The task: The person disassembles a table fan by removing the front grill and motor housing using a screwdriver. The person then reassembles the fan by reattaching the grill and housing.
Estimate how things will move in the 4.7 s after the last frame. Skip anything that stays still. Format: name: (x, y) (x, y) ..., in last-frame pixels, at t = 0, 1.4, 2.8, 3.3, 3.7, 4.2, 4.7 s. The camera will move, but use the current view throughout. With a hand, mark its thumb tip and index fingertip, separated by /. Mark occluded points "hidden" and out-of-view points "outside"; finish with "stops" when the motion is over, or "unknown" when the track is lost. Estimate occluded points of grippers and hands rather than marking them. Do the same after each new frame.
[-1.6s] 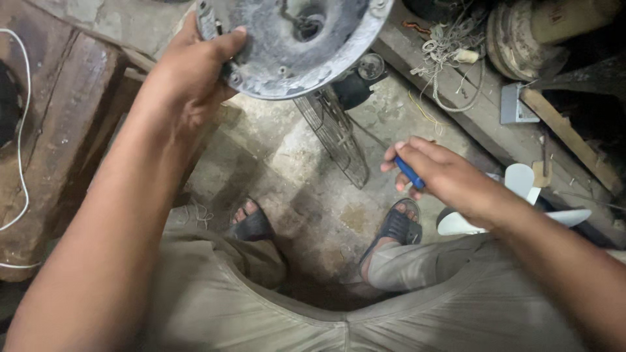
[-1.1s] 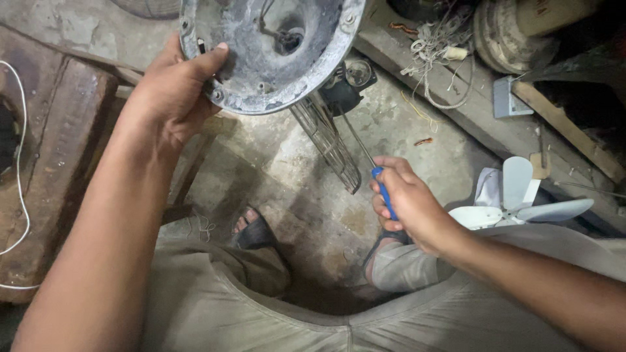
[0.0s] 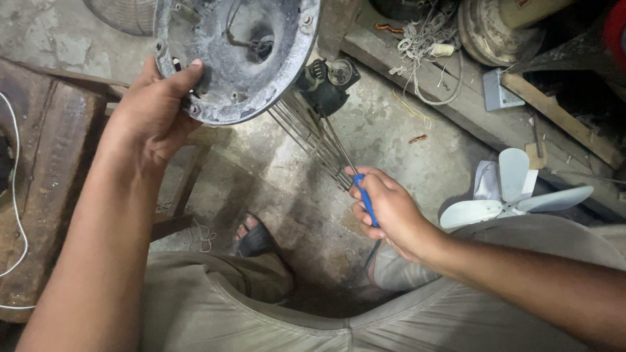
black table fan with rear wire grill: (269, 78) (272, 81) (276, 83) (273, 82) (273, 81) (275, 82) (282, 85)
long blue-handled screwdriver: (353, 170) (352, 172) (354, 170) (357, 162) (358, 157) (366, 151) (350, 145)
left hand: (199, 64)/(192, 46) (204, 68)/(195, 45) (208, 73)/(199, 48) (209, 74)/(199, 52) (210, 76)/(199, 54) (211, 77)/(200, 54) (219, 82)/(207, 58)
right hand: (366, 183)/(346, 173) (366, 180)/(347, 175) (360, 181)/(357, 169) (361, 181)/(369, 168) (374, 189)/(374, 171) (397, 185)/(389, 155) (354, 184)/(362, 162)

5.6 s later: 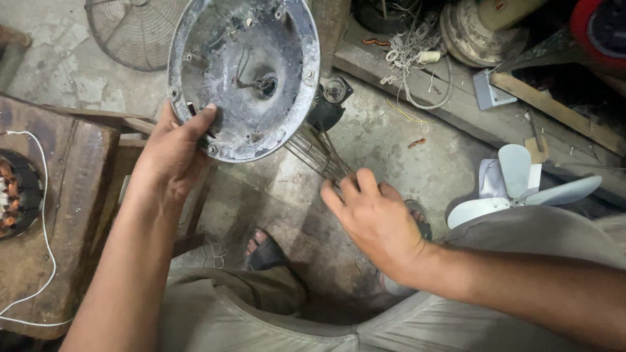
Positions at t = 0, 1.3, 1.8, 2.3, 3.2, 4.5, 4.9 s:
black table fan with rear wire grill: (271, 106) (264, 102) (267, 105) (275, 105) (266, 102) (268, 98) (261, 96)
long blue-handled screwdriver: (340, 164) (350, 157) (348, 170) (336, 161) (344, 162) (349, 167) (394, 133)
left hand: (212, 108)/(203, 85) (208, 106)/(196, 87) (210, 109)/(199, 90) (216, 111)/(207, 86) (209, 106)/(198, 81) (188, 107)/(184, 80) (174, 110)/(170, 89)
right hand: (351, 210)/(331, 183) (358, 182)/(367, 151) (354, 204)/(342, 188) (357, 204)/(350, 180) (364, 204)/(353, 189) (370, 217)/(369, 205) (391, 139)/(387, 137)

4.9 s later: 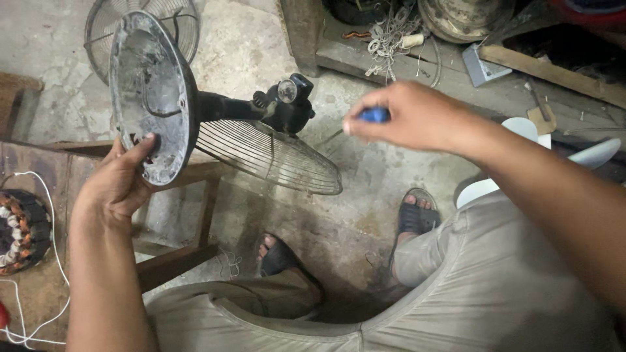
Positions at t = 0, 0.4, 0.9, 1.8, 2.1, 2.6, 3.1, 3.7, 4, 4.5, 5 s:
black table fan with rear wire grill: (235, 110) (238, 110) (245, 108) (252, 133) (260, 137) (271, 140) (294, 144) (291, 145) (292, 158) (294, 180) (330, 178)
long blue-handled screwdriver: (352, 123) (357, 103) (322, 123) (367, 145) (336, 131) (363, 160) (380, 148) (408, 181) (385, 204) (336, 222) (328, 207)
left hand: (153, 137)/(150, 118) (156, 138)/(151, 118) (161, 138)/(156, 118) (170, 162)/(161, 148) (176, 162)/(168, 143) (186, 152)/(173, 133) (198, 151)/(197, 134) (170, 140)/(175, 125) (169, 145)/(177, 130) (207, 149)/(216, 151) (308, 181)/(307, 174)
right hand: (347, 130)/(348, 128) (338, 109)/(348, 124) (302, 124)/(316, 128) (333, 92)/(334, 117) (315, 104)/(319, 114) (328, 107)/(335, 114) (360, 86)/(361, 96) (387, 89)/(378, 93) (375, 94)/(364, 100) (329, 127)/(320, 134) (339, 127)/(334, 131)

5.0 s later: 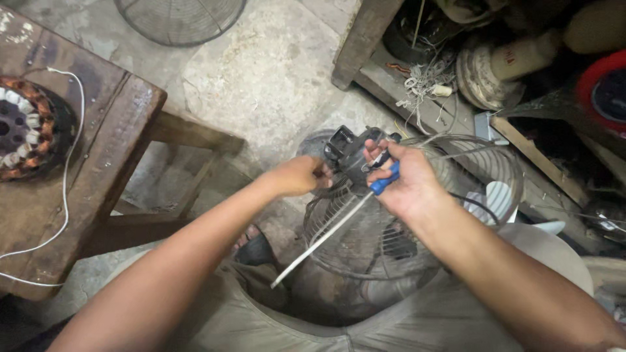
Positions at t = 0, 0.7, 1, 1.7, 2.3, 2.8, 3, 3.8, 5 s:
black table fan with rear wire grill: (357, 186) (352, 171) (349, 161) (357, 170) (352, 161) (356, 162) (357, 162) (355, 162) (347, 173)
long blue-handled screwdriver: (350, 213) (363, 165) (525, 90) (538, 163) (515, 113) (519, 103) (513, 104) (505, 116) (471, 199)
left hand: (330, 182)/(327, 175) (333, 176)/(334, 172) (334, 174)/(331, 173) (331, 175)/(328, 176) (333, 171)/(331, 174) (326, 170)/(318, 166) (348, 161)/(315, 140) (343, 146)/(343, 117) (354, 149)/(357, 126)
right hand: (388, 143)/(383, 144) (428, 92)/(405, 107) (595, 75)/(570, 91) (444, 228)/(403, 183) (440, 171)/(398, 165) (438, 169)/(407, 168) (437, 176)/(404, 173) (414, 175)/(397, 171) (389, 241)/(352, 212)

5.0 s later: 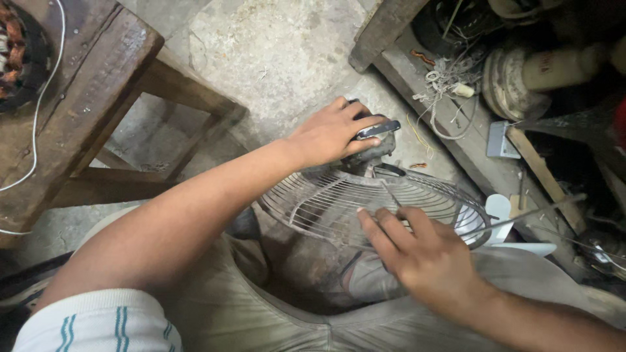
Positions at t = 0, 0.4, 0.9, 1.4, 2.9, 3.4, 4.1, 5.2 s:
black table fan with rear wire grill: (364, 168) (362, 166) (365, 164) (379, 169) (376, 165) stops
long blue-handled screwdriver: (499, 225) (552, 208) (503, 195) (589, 162) (528, 182) (528, 180) stops
left hand: (375, 145)/(384, 121) (374, 149)/(383, 118) (389, 134)/(390, 113) (401, 133)/(402, 120) (344, 163)/(343, 167) (346, 170)/(342, 167) (343, 167)/(341, 163) (342, 166)/(344, 167)
right hand: (396, 250)/(364, 211) (433, 245)/(425, 199) (466, 199)/(453, 175) (475, 184)/(455, 183) (481, 152)/(467, 159) (485, 151)/(470, 159) (487, 152)/(468, 156) (482, 146)/(472, 155)

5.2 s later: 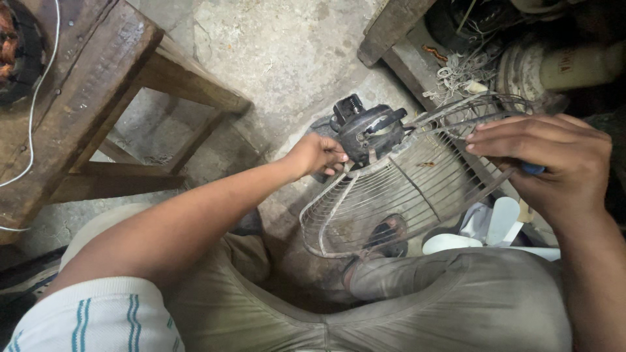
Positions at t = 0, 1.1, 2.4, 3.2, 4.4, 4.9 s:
long blue-handled screwdriver: (533, 168) (527, 163) (528, 154) (528, 153) (529, 154) (534, 156)
right hand: (487, 139)/(476, 147) (488, 136)/(470, 140) (479, 128)/(469, 128) (481, 130)/(469, 127) (483, 134)/(473, 129) (487, 135)/(476, 133)

